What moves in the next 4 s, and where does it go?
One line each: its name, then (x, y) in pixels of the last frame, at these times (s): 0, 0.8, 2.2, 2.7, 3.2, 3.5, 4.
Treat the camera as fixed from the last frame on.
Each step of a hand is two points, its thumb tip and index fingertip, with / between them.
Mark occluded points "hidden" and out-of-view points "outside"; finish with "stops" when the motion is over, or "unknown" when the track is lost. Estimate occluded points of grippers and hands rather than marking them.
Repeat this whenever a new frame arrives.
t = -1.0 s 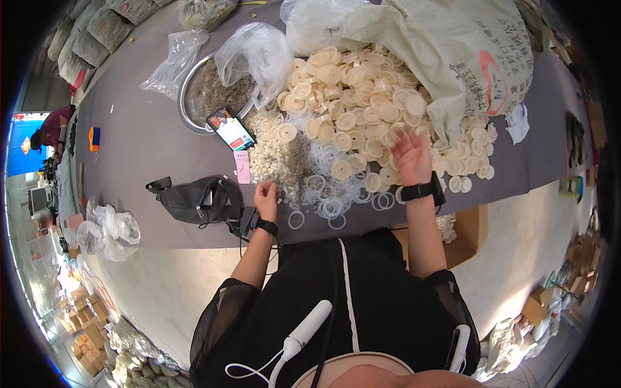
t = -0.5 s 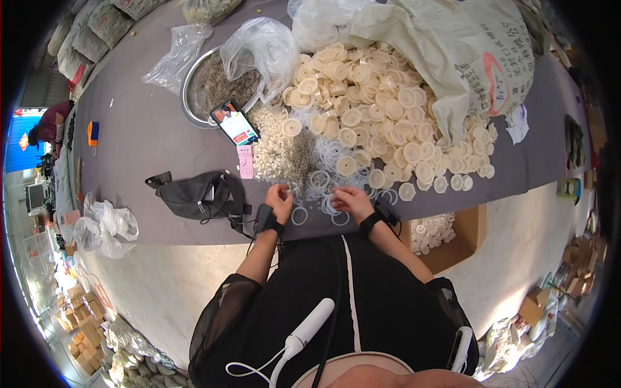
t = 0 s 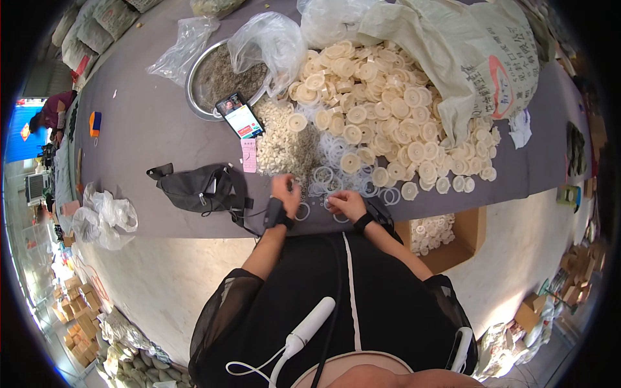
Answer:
cream round plastic disc: hidden hidden hidden (355, 135) (358, 159) (356, 167) (349, 180)
small white plastic plug: (328, 198) (333, 186) (376, 173) (369, 160) hidden hidden hidden
left hand: (296, 185)/(291, 176) (323, 185)/(324, 180) (341, 113)/(343, 101) (348, 135)/(344, 128) (354, 162)/(353, 151) (351, 173)/(351, 161) (341, 186)/(341, 175)
right hand: (330, 199)/(328, 199) (339, 185)/(336, 184) (382, 176)/(378, 172) (374, 166)/(370, 156) (361, 171)/(359, 161) (356, 174)/(362, 165) (349, 185)/(346, 177)

